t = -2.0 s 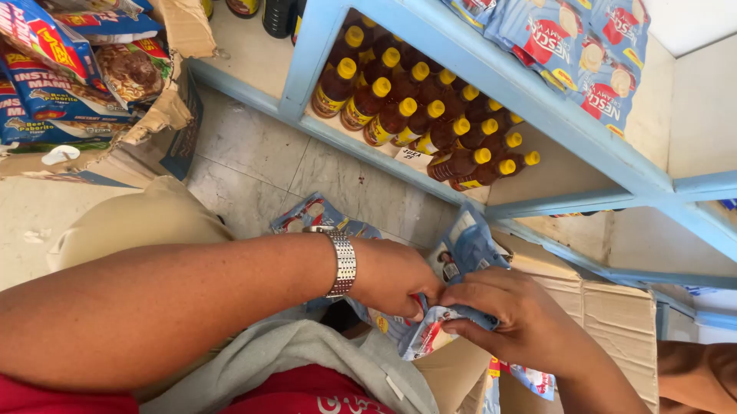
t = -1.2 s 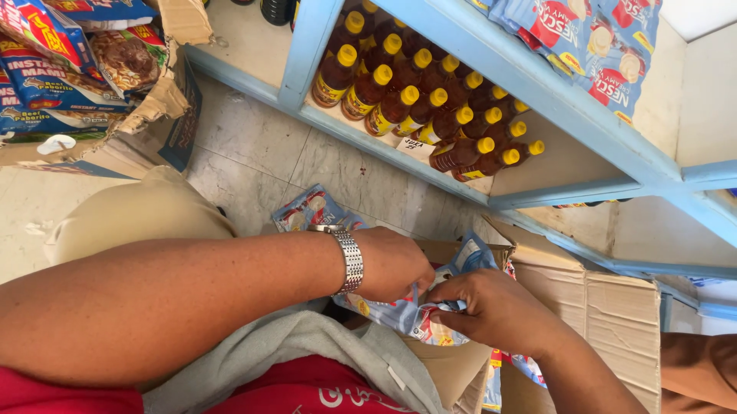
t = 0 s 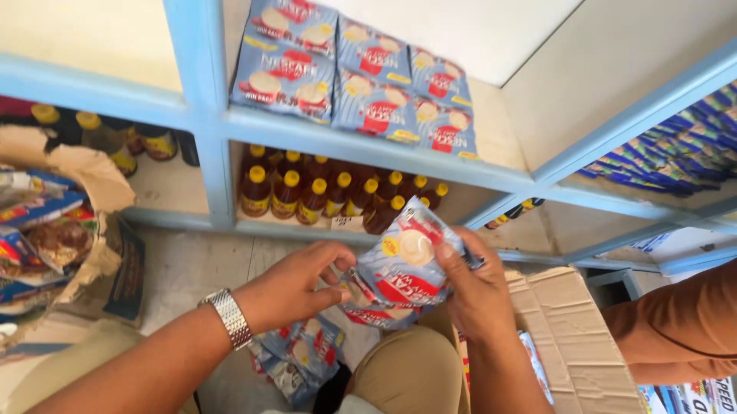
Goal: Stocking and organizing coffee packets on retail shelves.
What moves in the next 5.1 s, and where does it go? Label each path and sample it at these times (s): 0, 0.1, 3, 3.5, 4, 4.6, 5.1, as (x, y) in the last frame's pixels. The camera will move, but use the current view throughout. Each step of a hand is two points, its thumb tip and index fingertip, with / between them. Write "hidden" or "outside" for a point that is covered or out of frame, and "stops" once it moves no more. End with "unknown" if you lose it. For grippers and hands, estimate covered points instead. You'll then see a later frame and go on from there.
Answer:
blue Nescafe sachet pair: (401, 267) (401, 267) (515, 103) (447, 129) stops
blue Nescafe sachet pair: (305, 345) (305, 345) (305, 345) (305, 345) (305, 345) (288, 329) (287, 319)
blue Nescafe sachet strip: hidden hidden hidden hidden hidden (306, 349) (272, 334)
right hand: (444, 247)/(434, 235) (442, 252)/(431, 239) (466, 96)/(475, 86) (476, 104)/(477, 91) (294, 280)/(294, 264) (297, 305)/(300, 296) (290, 292)/(286, 294)

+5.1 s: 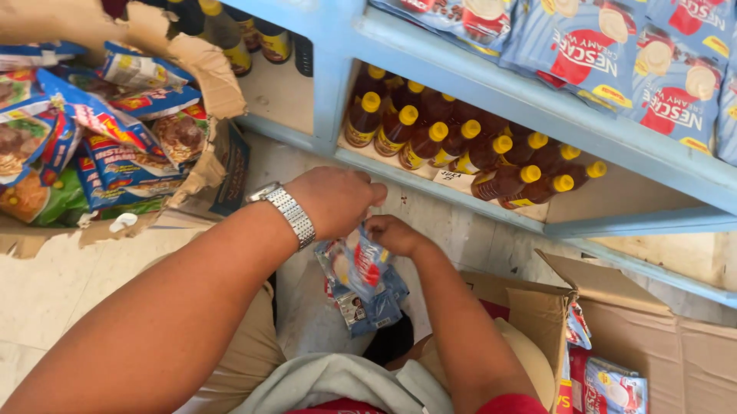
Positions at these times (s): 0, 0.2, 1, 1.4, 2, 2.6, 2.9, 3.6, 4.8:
blue Nescafe sachet pair: (363, 265) (343, 306) (343, 375) (297, 358) (395, 327) (392, 334) (385, 332) (383, 332) (402, 348)
blue Nescafe sachet strip: (346, 276) (343, 277) (337, 286) (326, 283) (352, 294) (351, 298) hidden hidden hidden
left hand: (362, 216)/(371, 203) (364, 219)/(374, 209) (400, 255)/(405, 243) (407, 249)/(412, 239) (415, 258)/(423, 251) (421, 268)/(420, 261) (426, 268)/(426, 260) (431, 275)/(428, 274) (427, 282)/(425, 275)
right hand: (371, 240)/(367, 241) (383, 246)/(376, 241) (521, 241)/(517, 233) (435, 281)/(417, 267) (462, 280)/(452, 263) (447, 283)/(441, 271) (437, 278)/(434, 273) (443, 285)/(445, 279) (445, 284)/(447, 288)

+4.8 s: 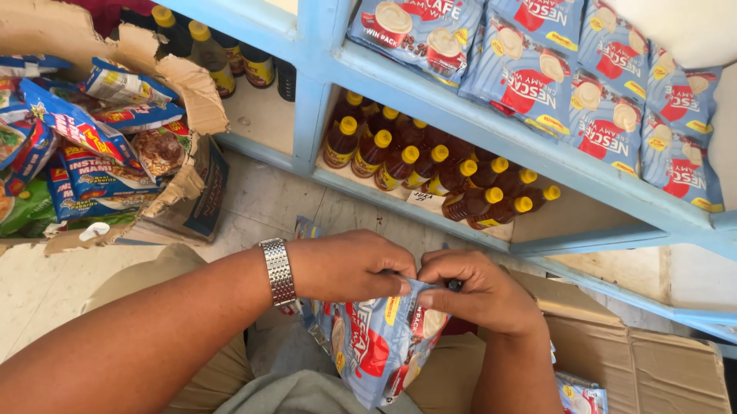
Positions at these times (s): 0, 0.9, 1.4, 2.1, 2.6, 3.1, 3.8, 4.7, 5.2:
blue Nescafe sachet pair: (380, 339) (377, 335) (377, 314) (425, 230) (336, 271) (320, 317) (351, 327) (343, 309) (336, 299)
blue Nescafe sachet strip: hidden hidden hidden hidden hidden (379, 330) (414, 346) (415, 325) (404, 320)
left hand: (405, 293)/(404, 287) (408, 283)/(403, 281) (409, 256)/(407, 258) (377, 195)/(383, 188) (371, 217)/(353, 221) (385, 280)/(387, 281) (404, 278)/(394, 276) (394, 258)/(379, 255) (387, 247)/(376, 242)
right hand: (422, 295)/(424, 299) (417, 290)/(417, 285) (420, 264)/(423, 262) (500, 218)/(491, 211) (453, 273)/(444, 284) (407, 294)/(407, 283) (412, 286)/(413, 288) (417, 307)/(413, 301) (407, 287)/(396, 271)

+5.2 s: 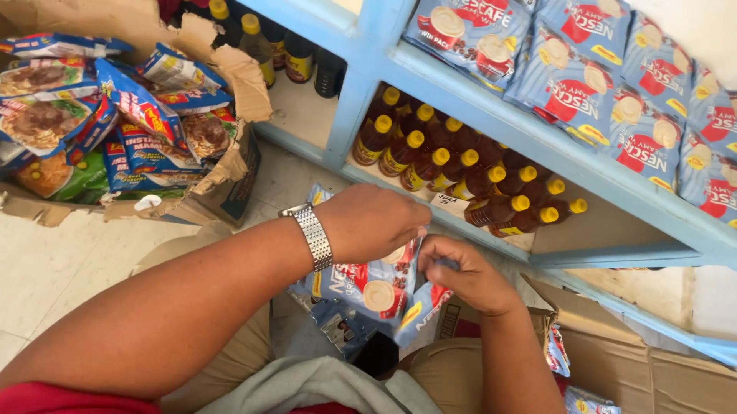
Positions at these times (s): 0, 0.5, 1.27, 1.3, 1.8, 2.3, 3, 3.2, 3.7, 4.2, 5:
blue Nescafe sachet pair: (363, 282) (358, 264) (410, 221) (421, 221) (481, 238) (561, 210) outside (736, 106) (699, 124) (705, 118) (710, 125)
blue Nescafe sachet strip: (424, 310) (418, 317) (372, 286) stops
left hand: (416, 236)/(404, 231) (409, 215)/(407, 207) (400, 162)/(389, 163) (398, 166)/(391, 165) (409, 251)/(433, 218) (476, 251)/(490, 213) (666, 173)/(690, 140) (656, 168)/(682, 139) (655, 160)/(679, 139) (664, 171)/(684, 156) (381, 233)/(387, 233)
right hand: (429, 278)/(418, 263) (427, 321)/(423, 313) (433, 234)/(429, 215) (444, 232)/(440, 214) (541, 248)/(539, 221) (619, 221)/(616, 208) outside outside outside (674, 144)/(696, 132) (628, 159)/(649, 130)

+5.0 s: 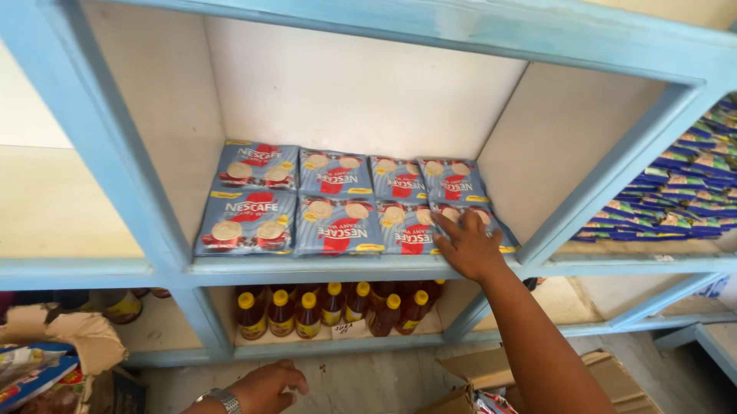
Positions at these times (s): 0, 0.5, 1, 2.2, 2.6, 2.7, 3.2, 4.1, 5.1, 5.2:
blue Nescafe sachet strip: outside outside outside outside outside outside outside (223, 383) outside outside
blue Nescafe sachet piece: hidden hidden hidden hidden hidden hidden hidden (284, 403) outside outside
left hand: (292, 401)/(300, 396) outside (277, 413)/(298, 406) (254, 385)/(269, 374) (252, 386)/(267, 377) (251, 385)/(267, 375) (260, 377)/(275, 355) (183, 329)/(186, 321) outside/(276, 391) (272, 411)/(276, 394)
right hand: (435, 241)/(436, 217) (430, 209)/(439, 189) (433, 205)/(439, 186) outside outside outside (304, 390)/(297, 385) (318, 371)/(307, 363) outside/(284, 411) outside/(284, 410)

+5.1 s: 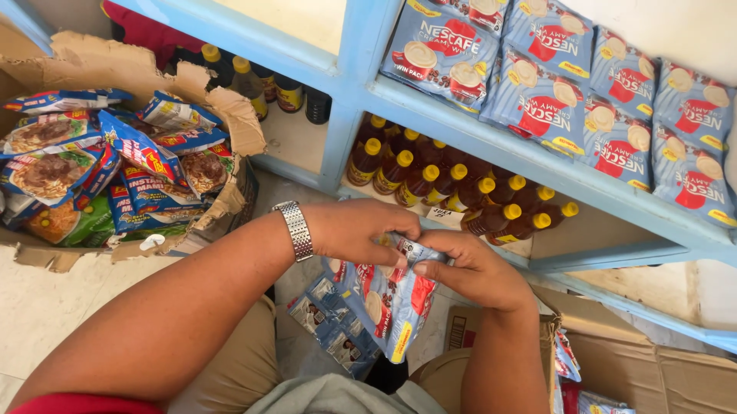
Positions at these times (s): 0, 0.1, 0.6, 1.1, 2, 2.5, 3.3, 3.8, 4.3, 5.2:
blue Nescafe sachet strip: (380, 293) (380, 292) (379, 290) (382, 292) (364, 255) (368, 254) (367, 212) (472, 197) (531, 199) (681, 110)
blue Nescafe sachet piece: (412, 305) (413, 303) (425, 304) (431, 295) (445, 278) (466, 281) (349, 337) (374, 308) (374, 308) hidden
left hand: (400, 269)/(409, 244) (406, 261)/(407, 246) (406, 253)/(404, 249) (420, 245)/(411, 245) (401, 211)/(391, 208) (389, 207)/(394, 190) (368, 138)/(359, 139) (390, 221)/(400, 192) (444, 232)/(456, 210) (589, 177)/(615, 155)
right hand: (419, 272)/(408, 263) (418, 270)/(409, 262) (418, 263)/(416, 260) (431, 259)/(432, 257) (450, 265)/(454, 257) (486, 233)/(483, 247) (371, 273)/(361, 233) (513, 196)/(510, 175) (557, 213)/(559, 197) (724, 115)/(711, 118)

